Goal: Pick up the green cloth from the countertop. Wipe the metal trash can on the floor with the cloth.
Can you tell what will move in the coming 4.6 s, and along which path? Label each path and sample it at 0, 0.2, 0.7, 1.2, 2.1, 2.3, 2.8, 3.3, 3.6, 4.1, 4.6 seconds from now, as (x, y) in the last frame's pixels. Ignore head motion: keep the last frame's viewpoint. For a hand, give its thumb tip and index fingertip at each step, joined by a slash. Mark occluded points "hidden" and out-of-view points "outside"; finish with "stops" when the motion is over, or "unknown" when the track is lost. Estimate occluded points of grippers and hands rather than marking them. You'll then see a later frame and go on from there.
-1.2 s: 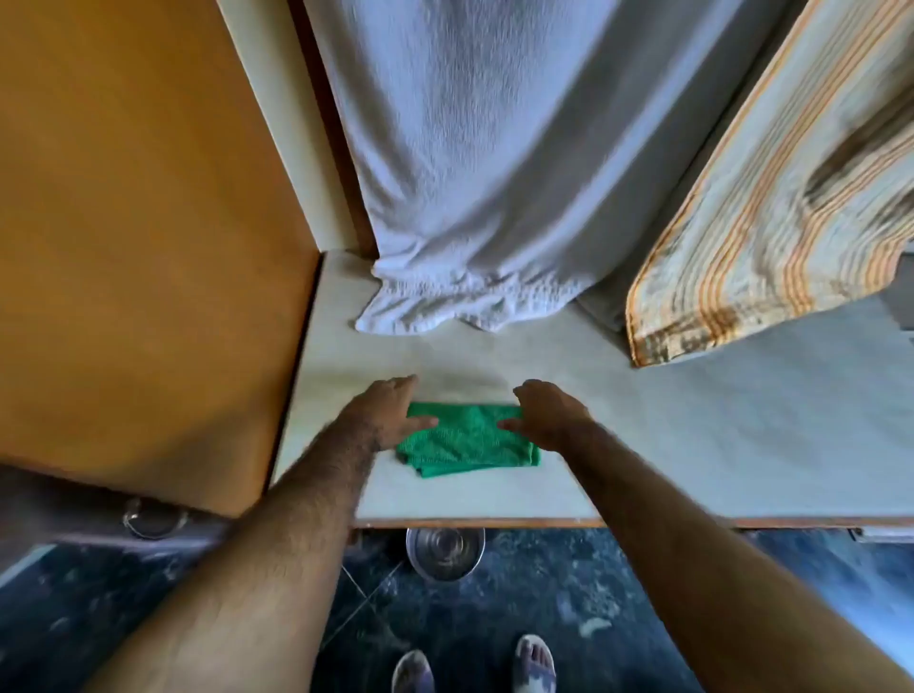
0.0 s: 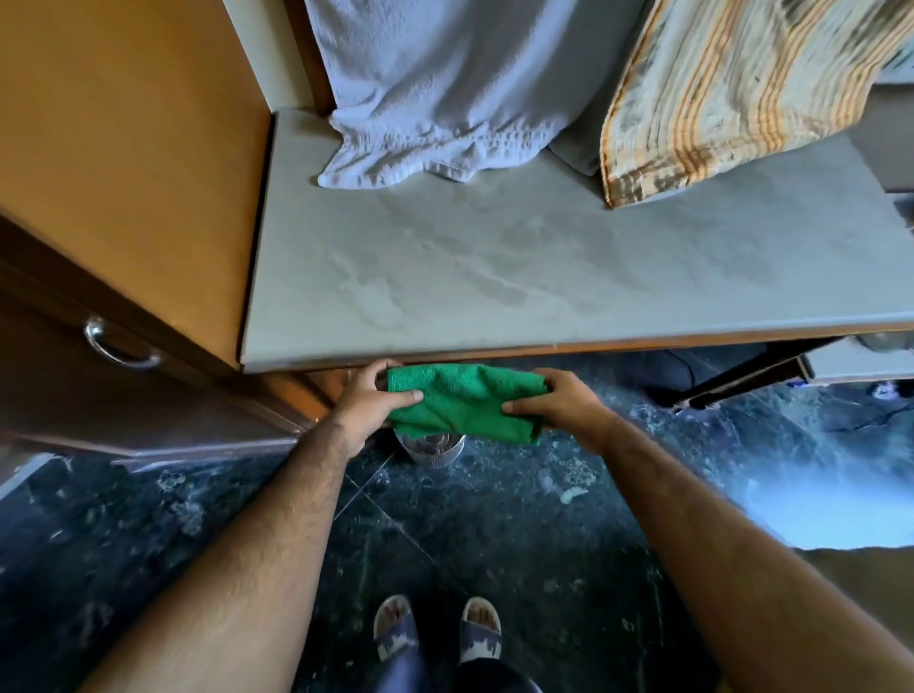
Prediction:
green cloth: (466, 400) (451, 447) (390, 437) (376, 456) (415, 443) (405, 471) (416, 452) (451, 432) (421, 446) (467, 439) (430, 450)
perforated metal trash can: (431, 447) (431, 447) (431, 447) (428, 435) (435, 455) (432, 458) (438, 456) (458, 456) (456, 461) (474, 472) (449, 463)
left hand: (423, 395)/(408, 369) (414, 436)/(404, 420) (390, 425)/(402, 426) (378, 447)/(370, 438) (405, 422)/(407, 426) (390, 437)/(395, 445) (416, 448)/(407, 442) (450, 434)/(447, 421) (422, 447)/(416, 446) (470, 440)/(468, 423) (427, 425)/(428, 433)
right hand: (507, 414)/(513, 397) (486, 459)/(492, 444) (393, 474)/(392, 450) (450, 452)/(450, 451) (444, 450)/(449, 446) (434, 454)/(443, 449) (447, 452)/(455, 445) (467, 442)/(466, 435) (475, 429)/(480, 439) (474, 435)/(482, 446) (467, 450)/(471, 452)

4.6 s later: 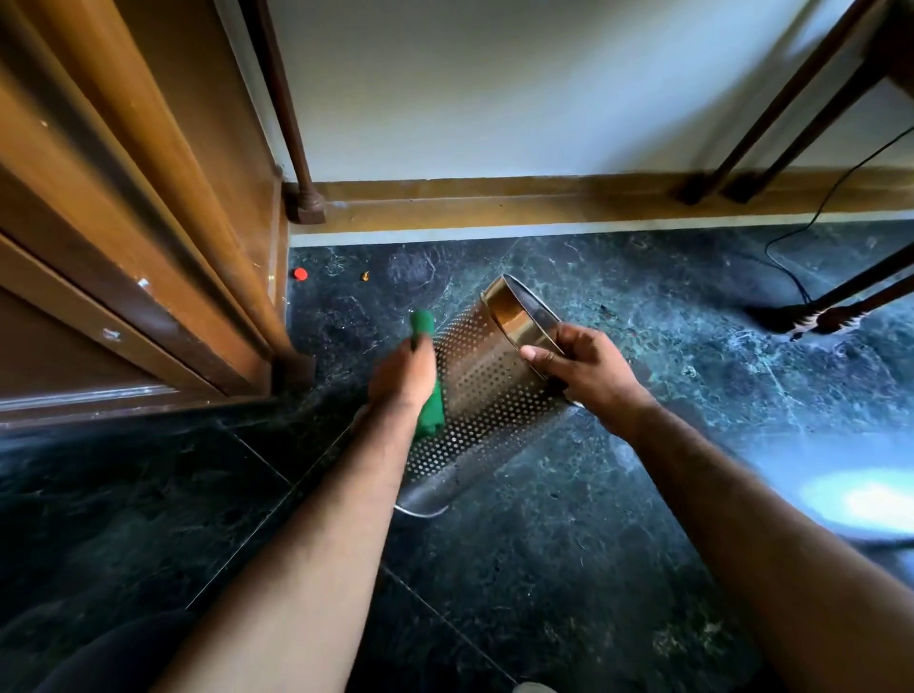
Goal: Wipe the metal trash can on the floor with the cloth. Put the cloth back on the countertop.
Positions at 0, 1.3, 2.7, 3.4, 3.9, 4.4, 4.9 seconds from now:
green cloth: (430, 383) (444, 393) (357, 397) (427, 375) outside hidden hidden
perforated metal trash can: (474, 399) (503, 423) (464, 338) (491, 225) stops
left hand: (423, 326)/(422, 353) (448, 385)/(438, 388) (332, 370)/(342, 367) (284, 260)/(285, 270) unknown
right hand: (523, 355)/(530, 362) (550, 340)/(559, 347) (435, 387)/(450, 365) (472, 360)/(465, 362) outside unknown

